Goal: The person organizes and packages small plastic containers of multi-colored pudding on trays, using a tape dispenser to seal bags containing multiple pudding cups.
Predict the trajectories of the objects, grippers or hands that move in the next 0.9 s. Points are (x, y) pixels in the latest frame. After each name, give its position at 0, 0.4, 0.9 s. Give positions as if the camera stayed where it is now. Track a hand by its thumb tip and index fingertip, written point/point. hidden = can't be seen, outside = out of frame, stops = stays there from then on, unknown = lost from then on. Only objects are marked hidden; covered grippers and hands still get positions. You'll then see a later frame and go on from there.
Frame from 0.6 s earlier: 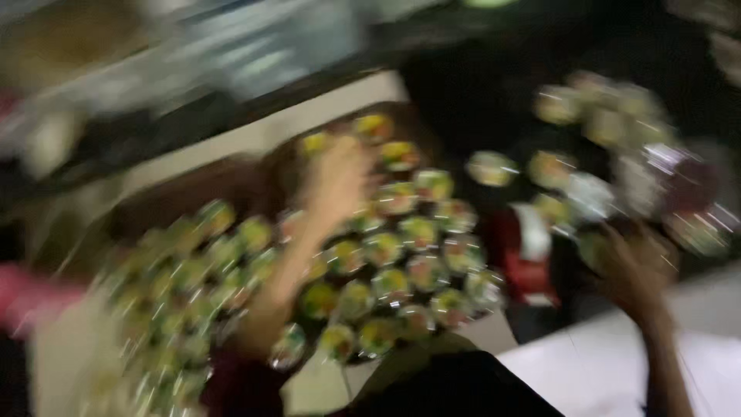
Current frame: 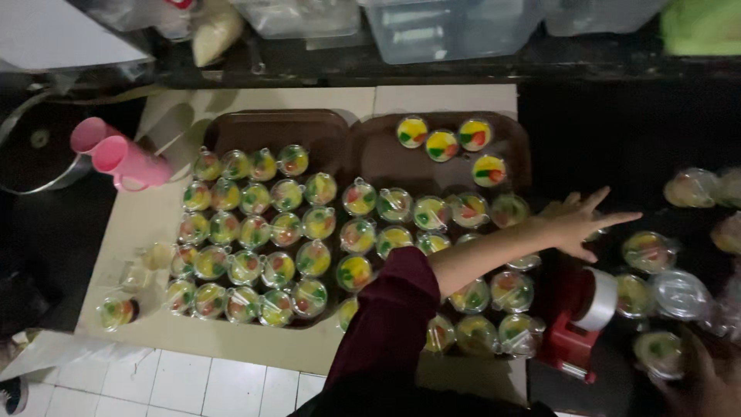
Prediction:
small lidded pudding cup: (660, 353) (652, 332) (647, 328)
left hand: (600, 272)/(649, 218) (613, 286)/(682, 240) (631, 276)/(703, 245)
right hand: (645, 381)/(683, 335) (637, 361)/(670, 318) (630, 354)/(663, 311)

